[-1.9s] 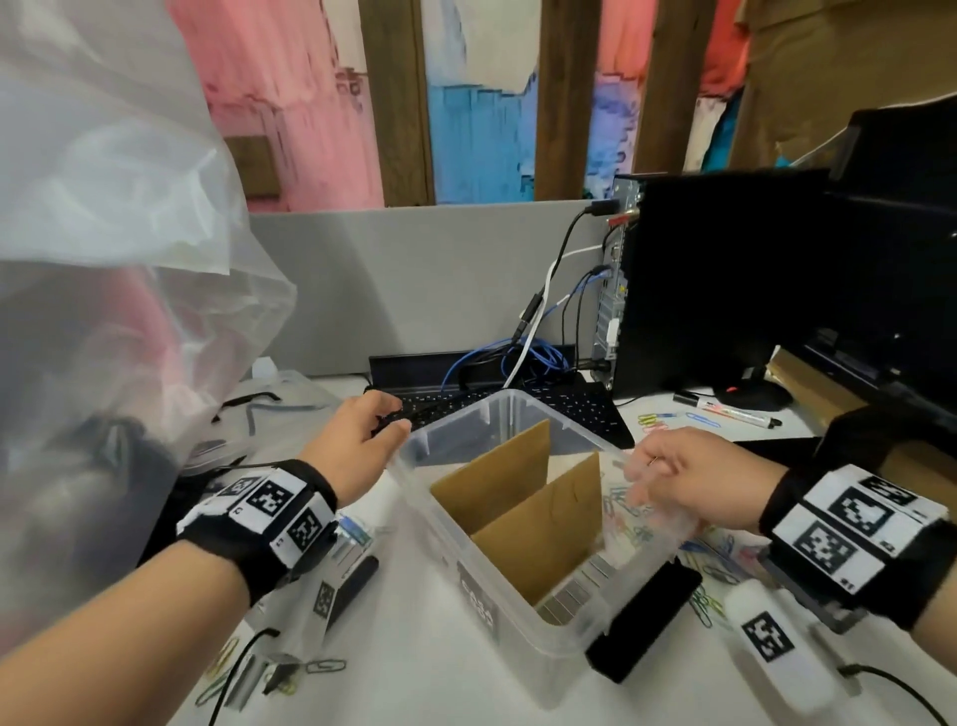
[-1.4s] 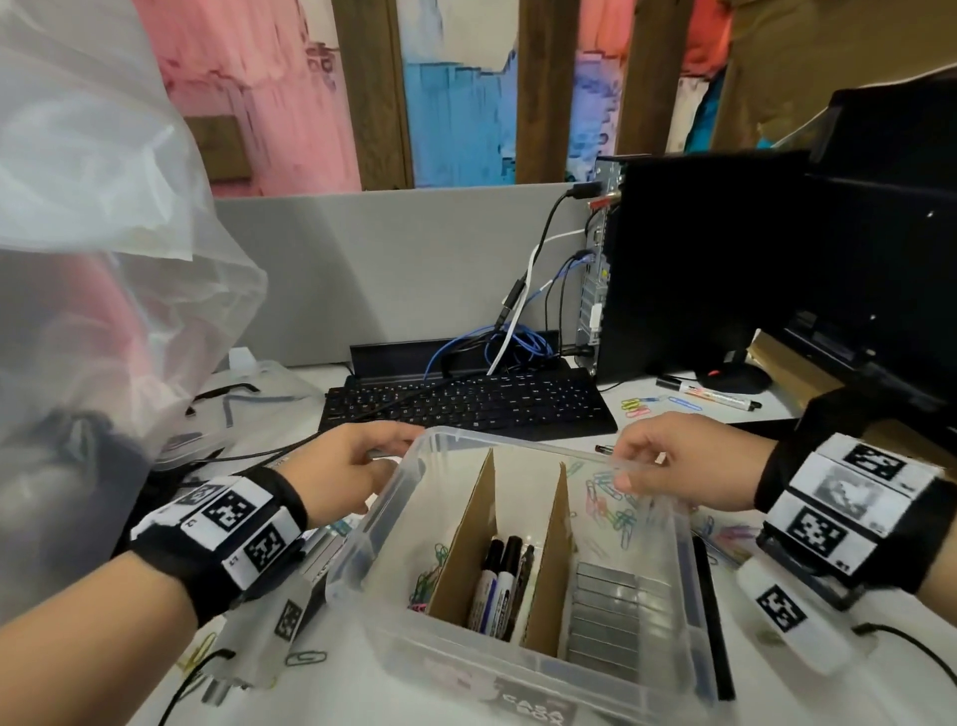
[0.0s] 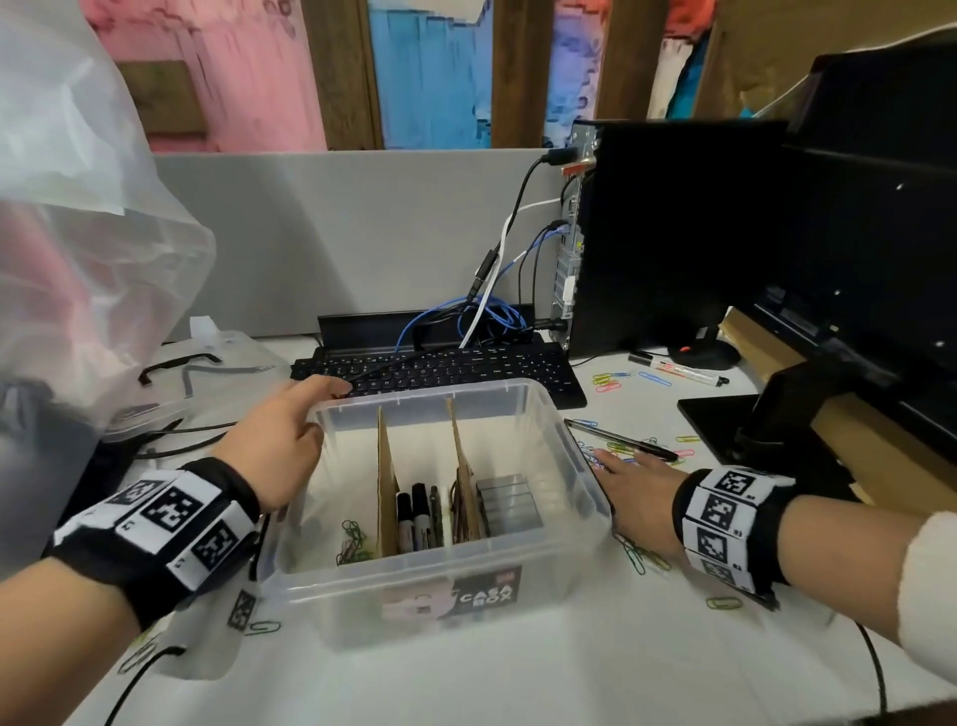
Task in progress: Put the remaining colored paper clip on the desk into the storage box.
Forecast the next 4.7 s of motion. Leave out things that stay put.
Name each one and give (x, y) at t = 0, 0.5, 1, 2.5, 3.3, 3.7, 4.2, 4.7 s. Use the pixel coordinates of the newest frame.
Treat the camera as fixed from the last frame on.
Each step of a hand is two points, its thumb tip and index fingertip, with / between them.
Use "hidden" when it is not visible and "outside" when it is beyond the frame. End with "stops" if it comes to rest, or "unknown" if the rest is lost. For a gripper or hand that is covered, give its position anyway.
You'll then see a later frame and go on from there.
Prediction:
clear plastic storage box with cardboard dividers: (437, 509) (439, 467) (423, 463) (463, 451) stops
left hand: (308, 421)/(350, 387) (305, 408)/(327, 373) (291, 436)/(304, 429) (638, 537)/(657, 516) (597, 544)/(598, 526) (590, 533)/(590, 514) (586, 531)/(587, 516) (612, 545)/(602, 523)
right hand: (608, 514)/(581, 484) (588, 458)/(586, 472) (529, 364)/(548, 398) (725, 605)/(716, 582) (655, 540)/(652, 541) (660, 560)/(653, 549) (652, 552)/(640, 536) (653, 555)/(645, 541)

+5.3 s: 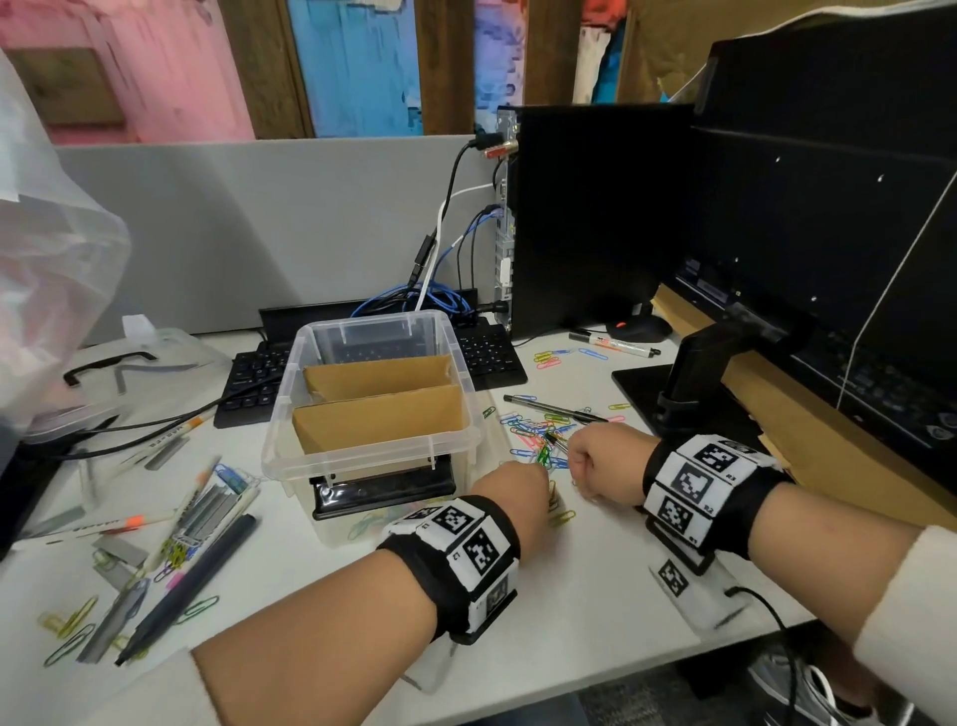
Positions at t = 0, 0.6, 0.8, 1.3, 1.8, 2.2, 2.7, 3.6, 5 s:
clear ballpoint pen: (558, 442) (558, 442) (558, 442) (558, 442) (583, 447) (570, 405) (591, 394) stops
bunch of green paper clips: (543, 455) (406, 388) hidden hidden hidden hidden hidden hidden hidden
left hand: (529, 502)/(533, 483) (390, 394)/(401, 392) (385, 397)/(389, 391) (565, 480)/(566, 470) (557, 496)/(543, 476) (557, 500)/(544, 480) (547, 505)/(543, 482) (539, 500)/(536, 485) (558, 500)/(543, 475)
right hand: (585, 470)/(583, 481) (436, 387)/(438, 384) (424, 390)/(422, 379) (624, 462)/(621, 462) (611, 468)/(626, 465) (606, 415)/(603, 413) (606, 398)/(607, 392) (638, 493)/(643, 492) (624, 487)/(617, 490)

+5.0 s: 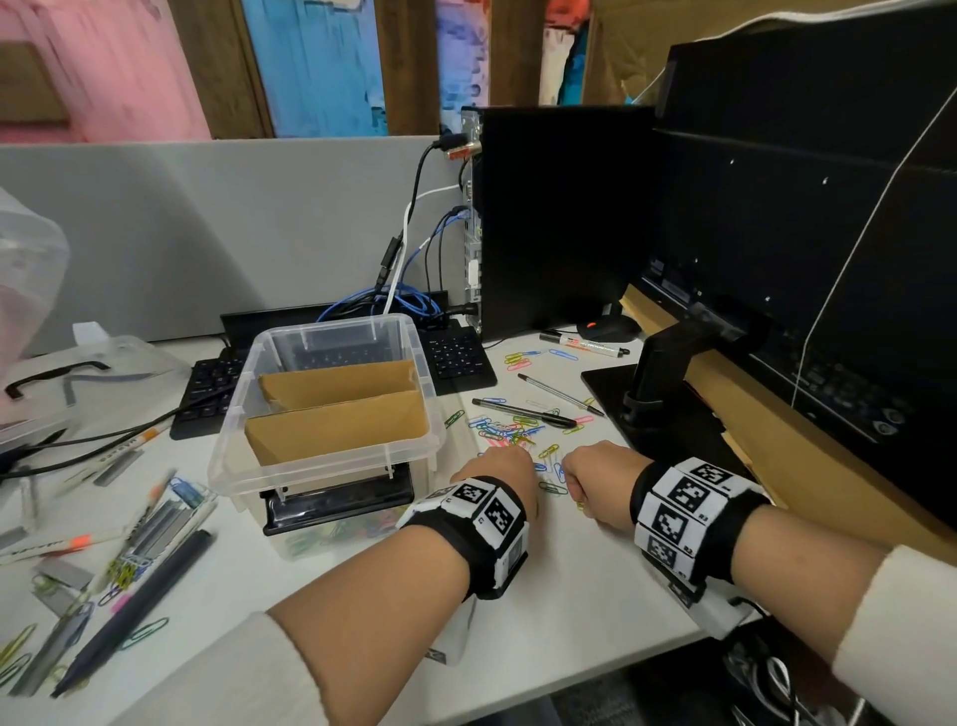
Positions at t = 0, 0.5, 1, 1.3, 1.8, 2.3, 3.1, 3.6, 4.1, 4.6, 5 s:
left hand: (525, 503)/(511, 478) (527, 489)/(520, 471) (515, 481)/(507, 470) (511, 477)/(502, 467) (515, 488)/(507, 469) (502, 496)/(501, 473) (342, 411)/(353, 402) (499, 419)/(509, 411) (504, 515)/(509, 501) (518, 490)/(503, 470) (511, 461)/(503, 451)
right hand: (590, 488)/(582, 492) (556, 469)/(558, 478) (562, 490)/(558, 479) (554, 479)/(554, 478) (558, 465)/(550, 452) (553, 456)/(546, 462) (390, 400)/(397, 393) (515, 399)/(514, 400) (600, 477)/(599, 476) (588, 472)/(589, 475) (628, 453)/(627, 443)

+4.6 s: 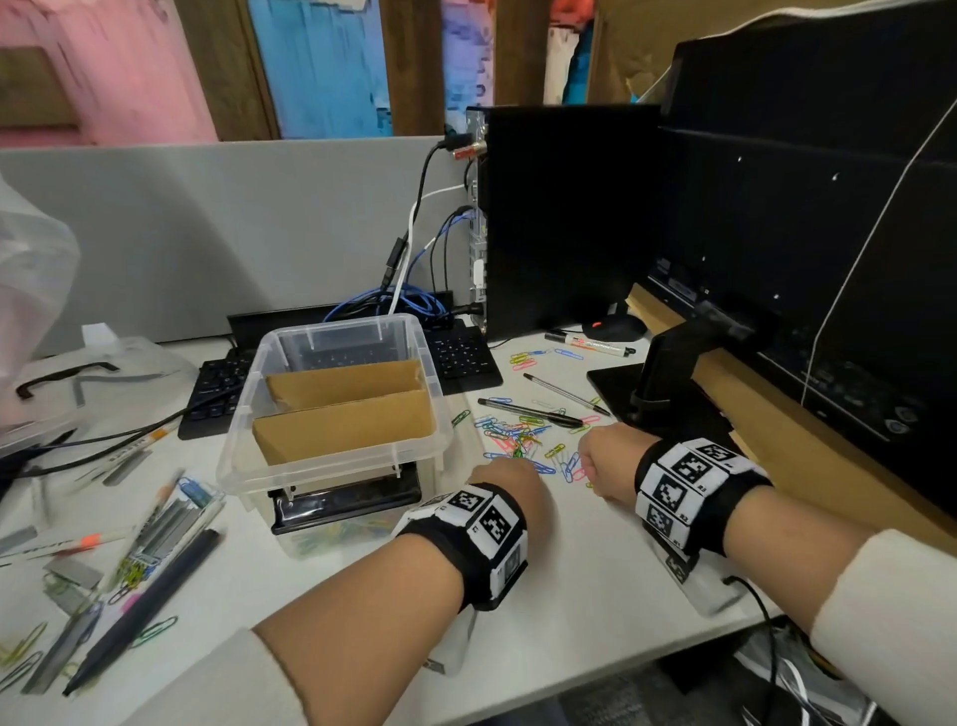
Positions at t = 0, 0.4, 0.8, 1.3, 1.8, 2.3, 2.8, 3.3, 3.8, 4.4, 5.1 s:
left hand: (524, 489)/(509, 469) (518, 461)/(509, 451) (521, 459)/(519, 450) unknown
right hand: (595, 471)/(596, 475) (635, 453)/(634, 443) (615, 462)/(607, 450) (607, 462)/(609, 459) (593, 467)/(606, 449) (608, 473)/(624, 476) (601, 473)/(617, 473) (609, 452)/(611, 450) (419, 383)/(426, 381) (443, 378)/(451, 383) (600, 485)/(620, 462)

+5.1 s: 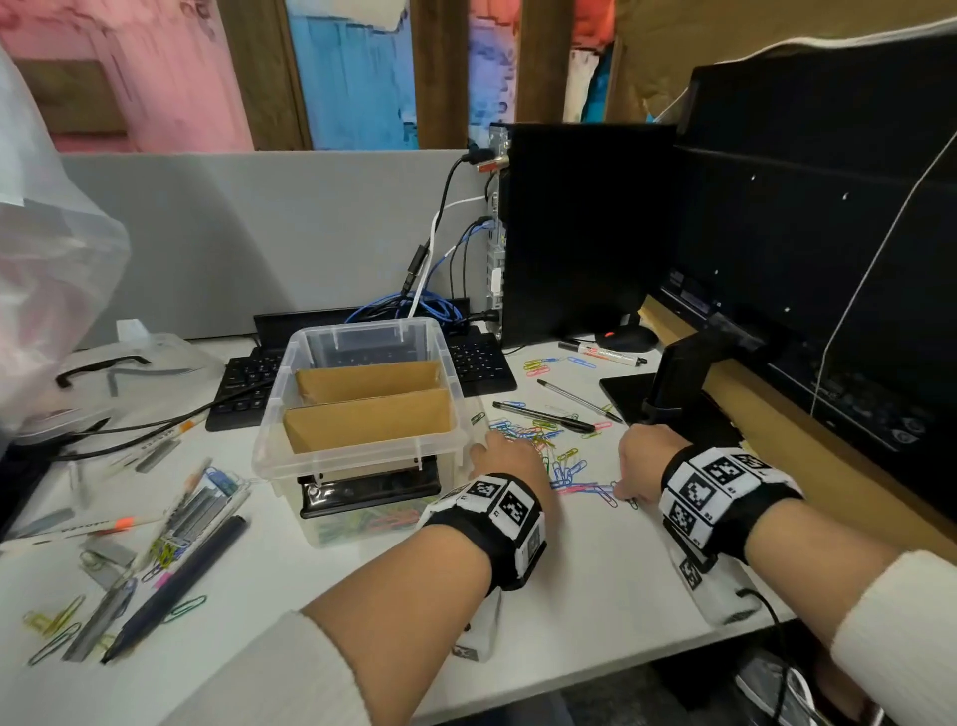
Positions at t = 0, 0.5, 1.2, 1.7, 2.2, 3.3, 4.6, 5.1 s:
bunch of pink and white paper clips: hidden hidden (602, 431) (604, 431) (620, 449) hidden hidden hidden
left hand: (541, 483)/(520, 452) (528, 470)/(522, 469) (518, 470)/(518, 470) (525, 469)/(521, 467) (524, 474)/(520, 471) (359, 407)/(374, 415) unknown
right hand: (611, 489)/(631, 467) (623, 485)/(624, 472) (609, 491)/(609, 478) (612, 495)/(611, 478) (614, 466)/(606, 461) (408, 423)/(405, 406) (592, 461)/(591, 465) (569, 454)/(574, 458)

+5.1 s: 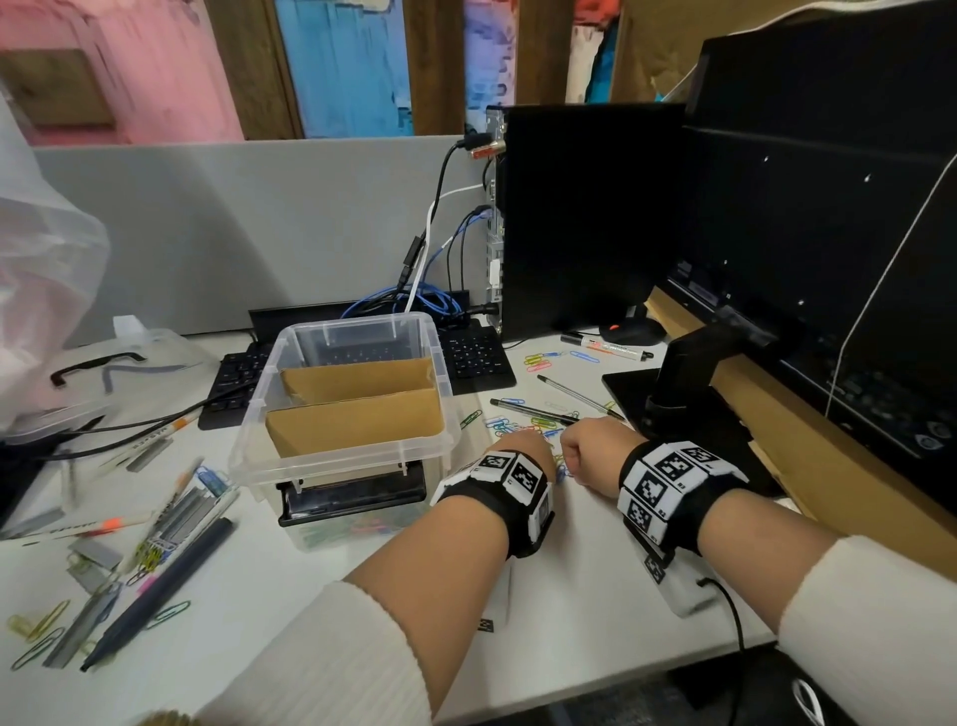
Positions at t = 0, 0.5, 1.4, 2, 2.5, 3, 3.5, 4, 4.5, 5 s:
bunch of white and blue paper clips: hidden hidden hidden hidden (581, 458) (507, 425) (410, 382) hidden hidden hidden
right hand: (568, 454)/(572, 459) (590, 450)/(593, 455) (567, 447)/(563, 457) (565, 454)/(562, 458) (588, 460)/(580, 456) (580, 395)/(573, 394) (414, 399)/(415, 390) (405, 402)/(414, 396) (595, 475)/(590, 470) (585, 476)/(588, 462)

